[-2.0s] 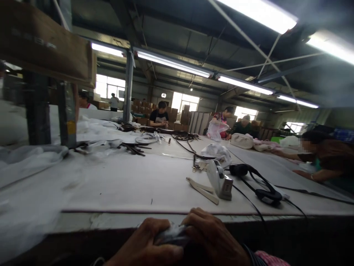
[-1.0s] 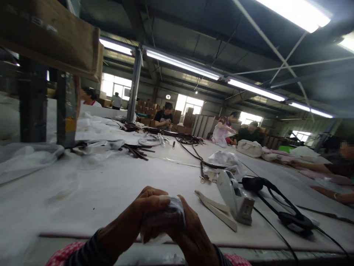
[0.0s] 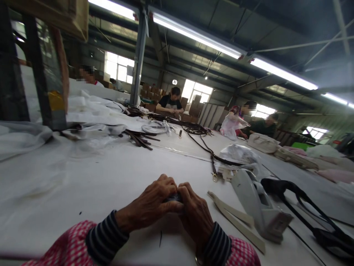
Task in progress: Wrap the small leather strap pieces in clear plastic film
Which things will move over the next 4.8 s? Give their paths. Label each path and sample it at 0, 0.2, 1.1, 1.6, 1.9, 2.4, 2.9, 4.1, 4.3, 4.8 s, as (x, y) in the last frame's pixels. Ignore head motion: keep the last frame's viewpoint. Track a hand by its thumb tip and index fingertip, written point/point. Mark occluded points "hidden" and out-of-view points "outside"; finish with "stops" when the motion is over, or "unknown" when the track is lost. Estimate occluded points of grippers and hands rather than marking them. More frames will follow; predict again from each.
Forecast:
coiled strap in clear plastic with metal clasp: (174, 199) (175, 198) (173, 192) (175, 190) (174, 189) (173, 192) (171, 192) stops
left hand: (184, 207)/(181, 205) (173, 206)/(171, 204) (175, 205)/(172, 202) (173, 203)/(178, 195) (169, 199)/(170, 200) (169, 201)/(168, 200) (167, 201)/(167, 201) (163, 204)/(163, 201) (164, 205)/(163, 202) (167, 202)/(164, 201)
right hand: (176, 203)/(175, 199) (176, 216)/(169, 196) (170, 205)/(174, 197) (170, 202)/(173, 199) (178, 197)/(178, 185) (182, 218)/(186, 212) (185, 198)/(184, 200) (187, 201)/(186, 203) (187, 201)/(187, 203) (210, 194)/(207, 188)

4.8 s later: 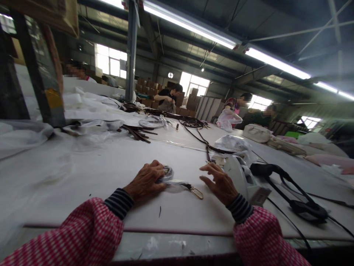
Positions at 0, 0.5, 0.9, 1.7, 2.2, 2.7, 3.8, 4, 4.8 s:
coiled strap in clear plastic with metal clasp: (168, 175) (168, 176) (169, 174) (164, 172) (161, 172) (162, 167) (167, 174) (167, 176) (164, 183)
short beige strip: (217, 188) (213, 186) (212, 186) (214, 186) (172, 173) (169, 179) hidden hidden hidden
left hand: (165, 185)/(162, 184) (166, 184)/(162, 183) (167, 183)/(163, 182) (165, 161)/(168, 166) (163, 160)/(168, 164) (160, 157)/(165, 158) (166, 182)/(166, 183) (166, 182)/(168, 177) (169, 172)/(169, 173)
right hand: (202, 177)/(200, 172) (217, 193)/(217, 196) (221, 191)/(219, 197) (222, 188)/(223, 195) (180, 183)/(175, 191) (178, 188)/(174, 194) (170, 184)/(168, 187) (171, 179)/(168, 181) (166, 176)/(168, 179)

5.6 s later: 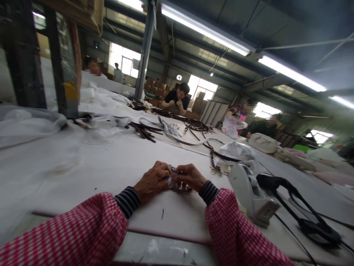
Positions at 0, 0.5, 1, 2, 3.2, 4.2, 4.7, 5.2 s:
coiled strap in clear plastic with metal clasp: (173, 177) (168, 177) (164, 176) (164, 169) (162, 173) (171, 173) (172, 171) (170, 168)
right hand: (171, 178)/(173, 178) (168, 181)/(169, 174) (168, 180)/(170, 176) (172, 170)/(165, 165) (171, 172)/(166, 164) (281, 200)/(281, 206) unknown

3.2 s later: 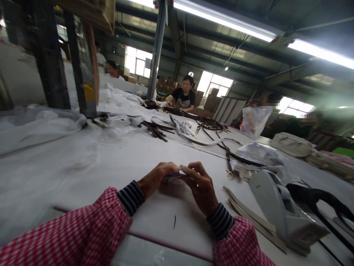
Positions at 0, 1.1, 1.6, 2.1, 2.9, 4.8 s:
coiled strap in clear plastic with metal clasp: (175, 177) (184, 176) (185, 174) (182, 171) (180, 166) (175, 178)
left hand: (179, 169)/(180, 175) (181, 179)/(180, 179) (181, 177)/(180, 177) (179, 168)/(179, 170) (178, 167)/(179, 169) (180, 168)/(172, 177)
right hand: (184, 176)/(179, 167) (330, 223)/(330, 231) unknown

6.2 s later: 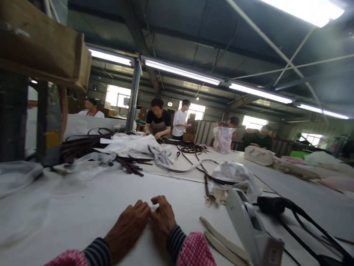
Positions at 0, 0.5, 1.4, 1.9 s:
long dark strap in clear plastic sleeve: (183, 170) (175, 172) (165, 256) (158, 229)
left hand: (143, 215)/(147, 219) (143, 220)/(151, 219) (154, 226)/(149, 235) (122, 214)/(124, 217)
right hand: (154, 211)/(152, 201) (176, 176)/(177, 173) outside (207, 242)/(206, 236)

